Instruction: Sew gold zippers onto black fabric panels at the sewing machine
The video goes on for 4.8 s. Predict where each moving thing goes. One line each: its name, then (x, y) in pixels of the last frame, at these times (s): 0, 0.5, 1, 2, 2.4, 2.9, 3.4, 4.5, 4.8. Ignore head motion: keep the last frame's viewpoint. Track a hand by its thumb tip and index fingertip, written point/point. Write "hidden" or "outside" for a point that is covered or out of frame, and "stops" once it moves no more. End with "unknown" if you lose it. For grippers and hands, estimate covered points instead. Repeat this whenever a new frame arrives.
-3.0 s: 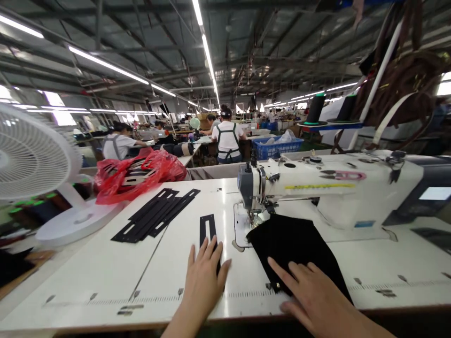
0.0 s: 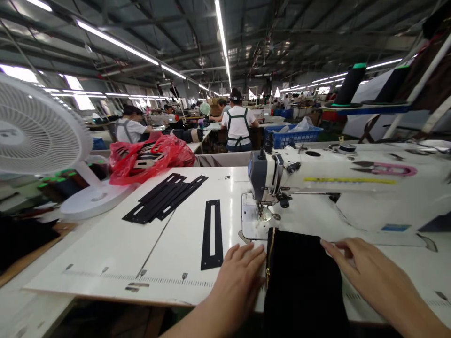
black fabric panel with gold zipper: (304, 284) (310, 278) (313, 267) (315, 275) (315, 275) (314, 269) (308, 264) (305, 261) (307, 260)
black slotted zipper facing strip: (212, 232) (212, 232) (212, 232) (212, 232) (212, 232) (212, 232) (212, 232) (213, 231) (227, 258)
left hand: (258, 277)/(272, 255) (283, 284)/(278, 244) (287, 295)/(280, 242) (276, 227)/(274, 225) (273, 229)/(274, 225) (279, 266)/(275, 230) (287, 302)/(274, 229) (230, 299)/(225, 239) outside/(231, 263)
right hand: (319, 242)/(330, 248) (319, 235)/(325, 225) (319, 226)/(310, 219) (317, 334)/(284, 310) (294, 323)/(281, 301) (304, 321)/(286, 304) (330, 246)/(336, 253) (284, 256)/(275, 234) (284, 250)/(276, 229)

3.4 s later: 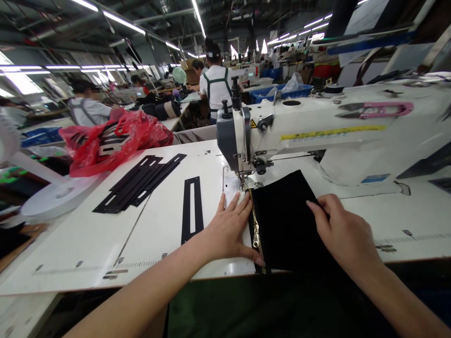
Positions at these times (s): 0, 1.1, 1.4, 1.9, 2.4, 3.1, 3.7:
black fabric panel with gold zipper: (289, 225) (285, 224) (287, 222) (290, 223) (288, 226) (286, 219) (284, 214)
black slotted zipper facing strip: (192, 209) (193, 208) (210, 231) (221, 242) (254, 232) (249, 225) (254, 221)
left hand: (267, 262)/(255, 197) (212, 269)/(201, 216) (206, 308)/(209, 237) (199, 233)/(218, 218) (245, 214)/(253, 208) (242, 215)/(251, 209) (249, 210)/(253, 205)
right hand: (310, 206)/(317, 210) (265, 221)/(256, 202) (266, 216)/(258, 197) (263, 211)/(254, 195) (264, 217)/(250, 200) (261, 218)/(246, 200) (265, 219)/(249, 202)

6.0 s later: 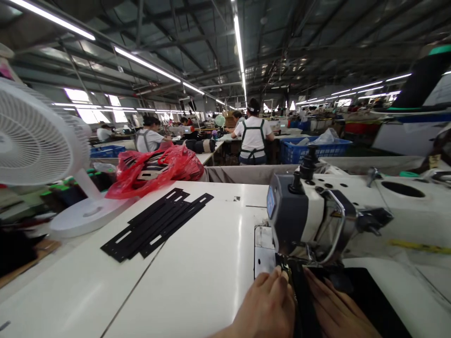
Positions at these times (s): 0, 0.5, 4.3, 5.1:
black fabric panel with gold zipper: (349, 305) (351, 315) (344, 303) (358, 321)
black slotted zipper facing strip: (300, 302) (305, 317) (302, 311) (306, 327)
left hand: (286, 292)/(293, 287) (288, 298)/(295, 289) (294, 308)/(294, 297) (294, 303)/(300, 293)

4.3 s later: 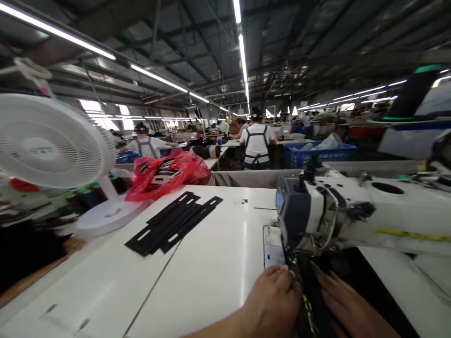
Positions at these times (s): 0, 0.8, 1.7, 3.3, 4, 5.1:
black fabric panel with gold zipper: (345, 291) (358, 305) (357, 293) (351, 279) (358, 293) (349, 275)
black slotted zipper facing strip: (309, 299) (312, 311) (308, 294) (308, 284) (306, 281) (301, 268)
left hand: (301, 296)/(301, 288) (301, 291)/(306, 283) (301, 289)/(302, 288) (297, 299)/(303, 288) (301, 319)/(305, 314) (297, 292)/(301, 288)

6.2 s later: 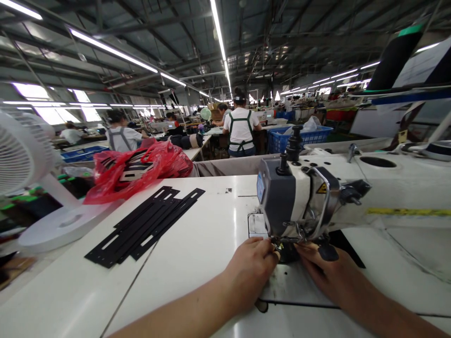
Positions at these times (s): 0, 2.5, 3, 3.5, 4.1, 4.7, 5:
black fabric panel with gold zipper: (324, 241) (347, 308) (379, 326) (363, 331) (359, 319) (349, 298) (348, 296)
black slotted zipper facing strip: (285, 246) (336, 270) (330, 260) (325, 258) (329, 256) (327, 245) (325, 243)
left hand: (277, 262)/(279, 261) outside/(353, 337) outside/(374, 333) (275, 271)/(283, 264) (276, 264)/(282, 266) (278, 261)/(280, 262) (278, 259)/(279, 260)

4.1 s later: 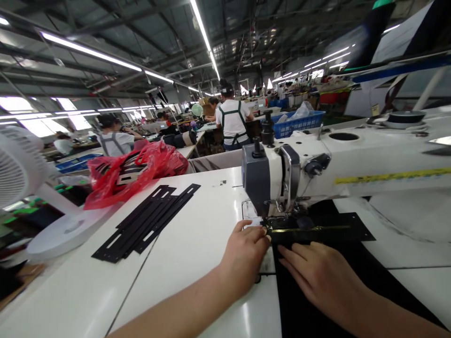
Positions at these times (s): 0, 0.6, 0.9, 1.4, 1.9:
black fabric panel with gold zipper: (338, 277) (331, 262) (330, 261) (333, 258) (334, 257)
black slotted zipper facing strip: (314, 229) (312, 220) stops
right hand: (286, 254)/(278, 248) (285, 243)/(270, 228) (285, 242)/(270, 227) (286, 241)/(273, 227) (287, 239)/(275, 227)

